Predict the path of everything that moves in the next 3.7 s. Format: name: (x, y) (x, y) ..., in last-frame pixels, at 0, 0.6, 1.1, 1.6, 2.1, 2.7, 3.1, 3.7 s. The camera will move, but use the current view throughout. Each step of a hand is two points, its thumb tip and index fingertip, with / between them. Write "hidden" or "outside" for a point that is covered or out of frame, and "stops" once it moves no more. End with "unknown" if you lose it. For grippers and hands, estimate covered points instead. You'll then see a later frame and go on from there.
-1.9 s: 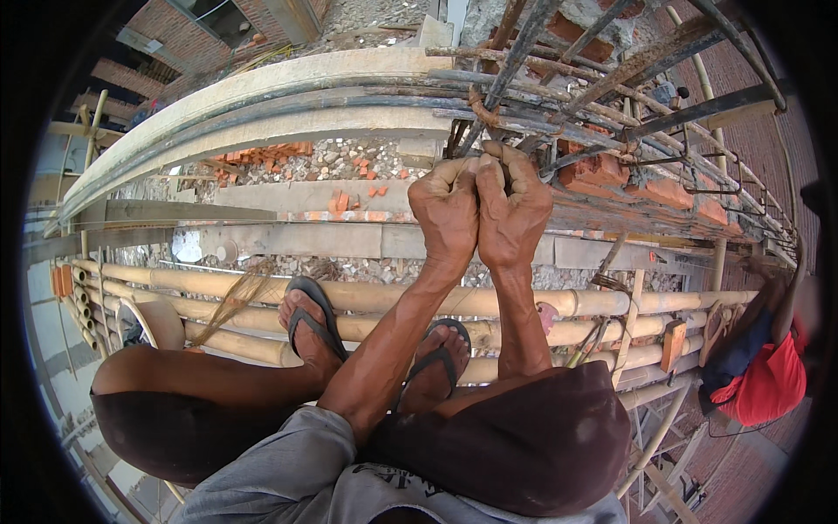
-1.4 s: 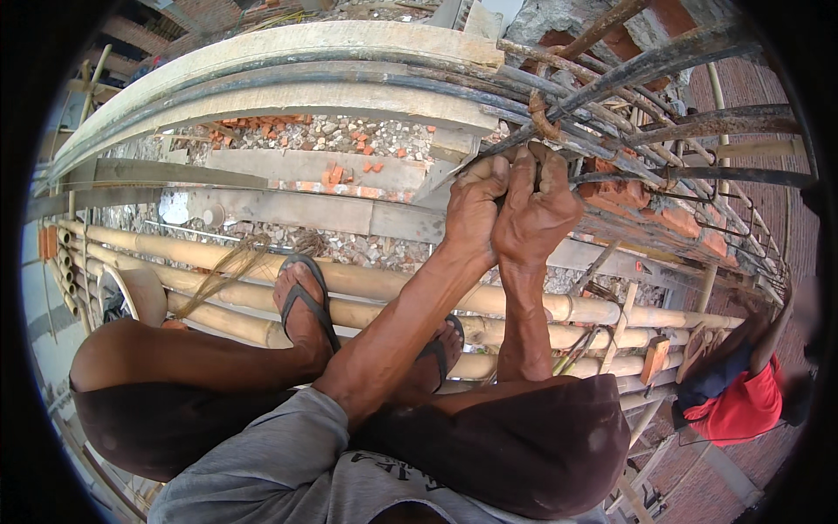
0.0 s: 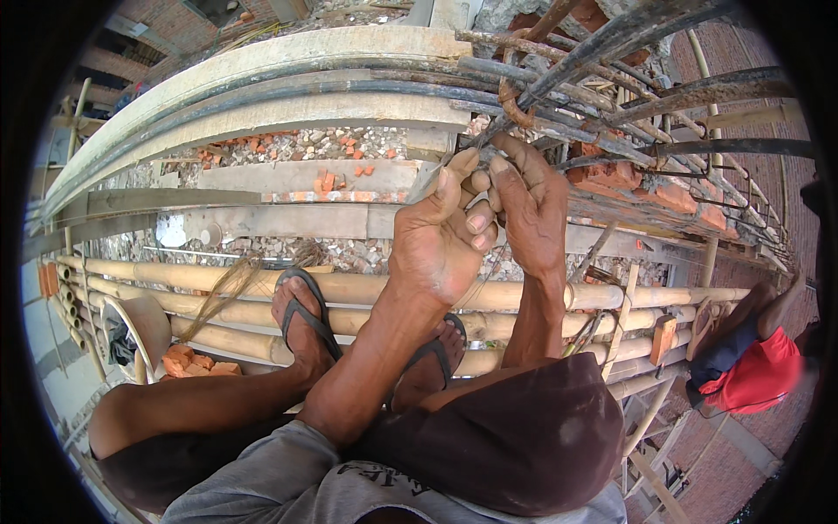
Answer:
pincers with green handles: (584, 333) (584, 333) (584, 333) (584, 333) (593, 331) (511, 259) (507, 246) (521, 236)
thin tie wire: (482, 157) (497, 171) (502, 177) (442, 208) (427, 235) (456, 218) (454, 217) (467, 212)
left hand: (436, 171)/(470, 152) (469, 179)/(475, 145) (482, 146)/(492, 150) (507, 150)/(486, 180) (489, 172)/(489, 168) (486, 195)/(479, 199) (487, 196)/(475, 201) (523, 221)/(518, 215)
right hand: (500, 161)/(494, 136) (517, 222)/(515, 181) (483, 245)/(497, 197) (562, 302)/(581, 294) (565, 344)/(572, 346) (495, 327)/(502, 280) (498, 316)/(503, 270) (520, 276)/(501, 287)

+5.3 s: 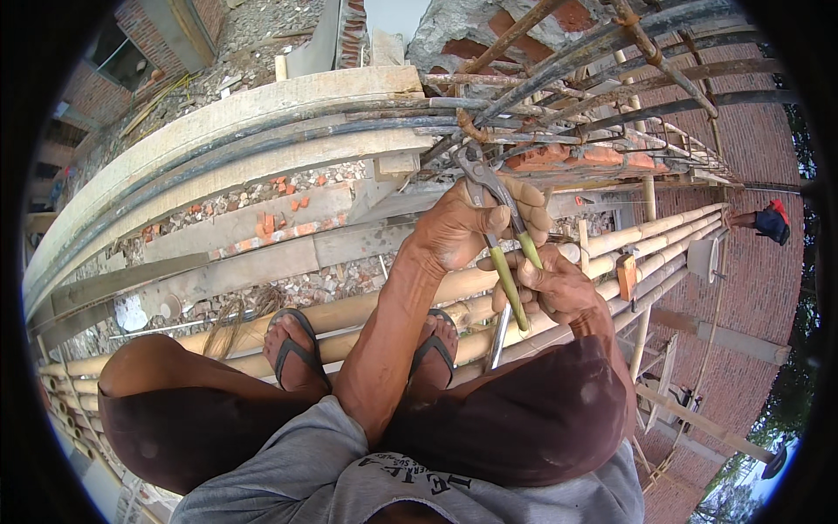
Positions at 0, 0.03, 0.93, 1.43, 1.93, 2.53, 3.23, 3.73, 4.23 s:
pincers with green handles: (498, 217) (497, 217) (498, 224) (507, 217) (503, 216) (507, 221) (537, 289) (541, 310) (523, 298)
thin tie wire: hidden hidden hidden hidden hidden hidden (528, 254) (534, 254) (504, 254)
left hand: (506, 212)/(539, 198) (503, 211)/(537, 197) (522, 171)/(515, 186) (514, 169)/(518, 189) (521, 175)/(511, 192) (518, 176)/(504, 194) (530, 249)/(532, 261) (528, 244)/(533, 240) (524, 221)/(530, 218)
right hand: (528, 261)/(489, 270) (528, 262)/(491, 270) (490, 257)/(511, 230) (517, 267)/(505, 259) (497, 260)/(500, 259) (513, 272)/(484, 265) (547, 318)/(520, 296) (549, 349)/(526, 326) (516, 321)/(537, 303)

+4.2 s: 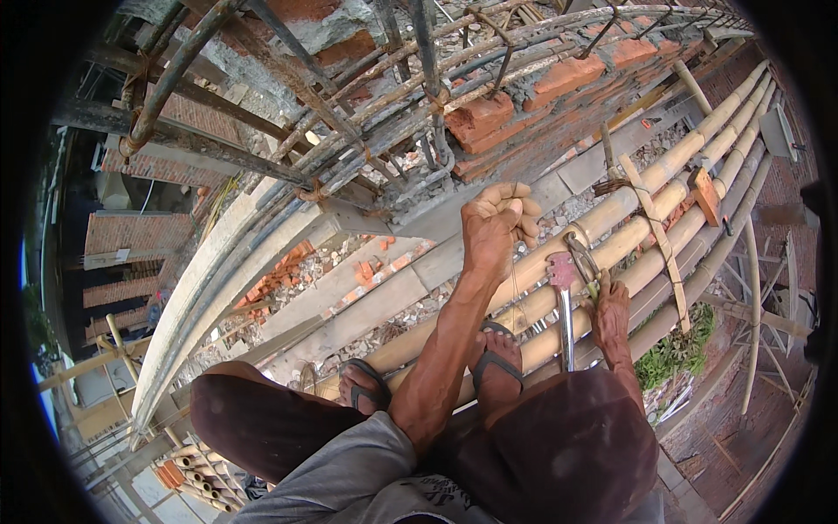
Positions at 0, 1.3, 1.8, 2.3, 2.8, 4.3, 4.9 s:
thin tie wire: (513, 249) (523, 224) (527, 243) (517, 218) (485, 218) (419, 249) (415, 256)
left hand: (520, 202)/(528, 194) (510, 190)/(517, 182) (497, 239)/(490, 220) (385, 308)/(356, 226) (241, 229)/(237, 204) (244, 223)/(233, 244) (195, 271)/(190, 288)
right hand: (590, 300)/(607, 272) (560, 265)/(546, 247) (552, 250)/(541, 235) (544, 250)/(538, 232) (516, 252)/(509, 233) (452, 269)/(445, 244) (447, 278)/(436, 259)

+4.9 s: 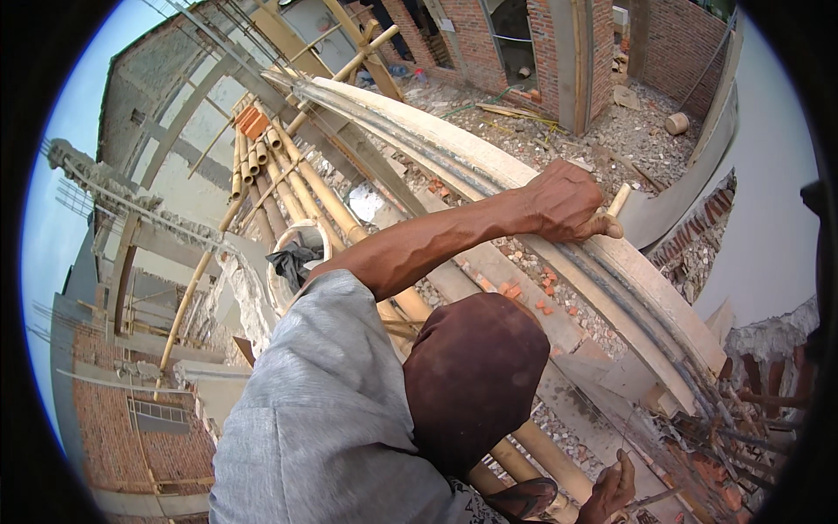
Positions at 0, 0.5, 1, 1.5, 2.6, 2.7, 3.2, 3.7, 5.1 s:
thin tie wire: (623, 438) (610, 435) (608, 435) (602, 438) (605, 440) (609, 440) (616, 458) (639, 467) (635, 485)
left hand: (615, 240)/(574, 211) (616, 231)/(579, 206) (598, 227)/(574, 201) (569, 172)/(550, 160) (631, 255)/(639, 232) (683, 298)/(692, 271) (725, 374)/(717, 362) (686, 346)/(694, 325) (619, 470)/(635, 463)
right hand: (613, 471)/(621, 453) (608, 465)/(607, 454) (601, 467)/(601, 456) (597, 467)/(598, 455) (592, 476)/(596, 465) (597, 475)/(602, 464) (593, 496)/(605, 486) (614, 499)/(621, 487) (618, 509)/(631, 494)

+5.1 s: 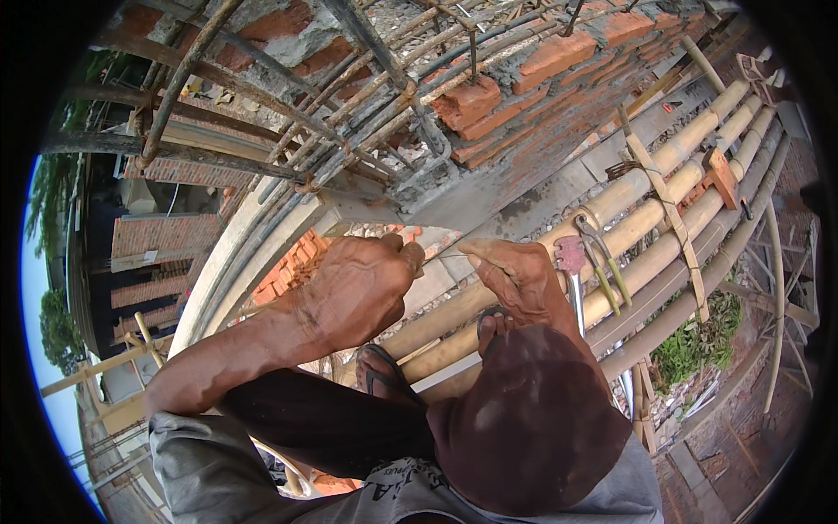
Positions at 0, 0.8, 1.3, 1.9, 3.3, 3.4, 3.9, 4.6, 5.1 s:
thin tie wire: (441, 252) (484, 222) (534, 195) (542, 184) (577, 150) (592, 146) (535, 36) (495, 41) (498, 49)
left hand: (392, 287)/(400, 258) (440, 241)/(444, 222) (509, 192)/(510, 180) (508, 172)/(494, 157) (438, 148)/(407, 134) (437, 144)/(405, 128) (457, 132)/(418, 101) (444, 116)/(420, 92) (452, 120)/(414, 90)
right hand: (478, 274)/(464, 252) (518, 232)/(503, 226) (552, 224)/(540, 213) (575, 212)/(568, 197) (589, 196)/(590, 165) (598, 190)/(602, 159) (560, 60)/(554, 48) (533, 21)/(519, 28) (535, 23)/(516, 40)

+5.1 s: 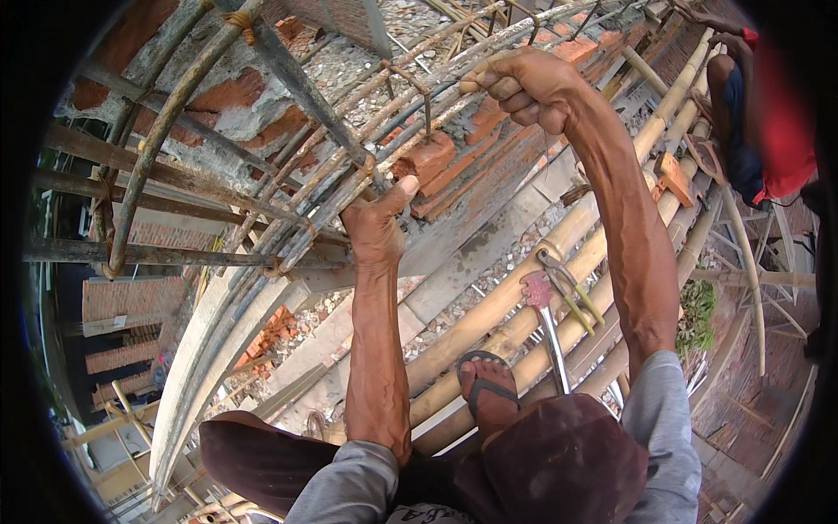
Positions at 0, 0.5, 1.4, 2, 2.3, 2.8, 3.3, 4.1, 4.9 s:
thin tie wire: (448, 100) (510, 87) (531, 231) (496, 242) (471, 262) (505, 254) (489, 249) (463, 221) (441, 168)
left hand: (408, 180)/(368, 151) (457, 215)/(404, 194) (528, 235)/(535, 235) (463, 202)/(490, 214) (435, 195)/(473, 216) (494, 214)/(504, 202) (465, 211)/(477, 198) (427, 196)/(432, 179) (389, 200)/(391, 192)
right hand: (483, 69)/(465, 88) (559, 86)/(534, 83) (545, 232)/(536, 233) (506, 274)/(504, 247) (486, 300)/(486, 290) (514, 277)/(502, 282) (514, 278)/(504, 259) (489, 225)/(482, 226) (494, 165)/(483, 151)

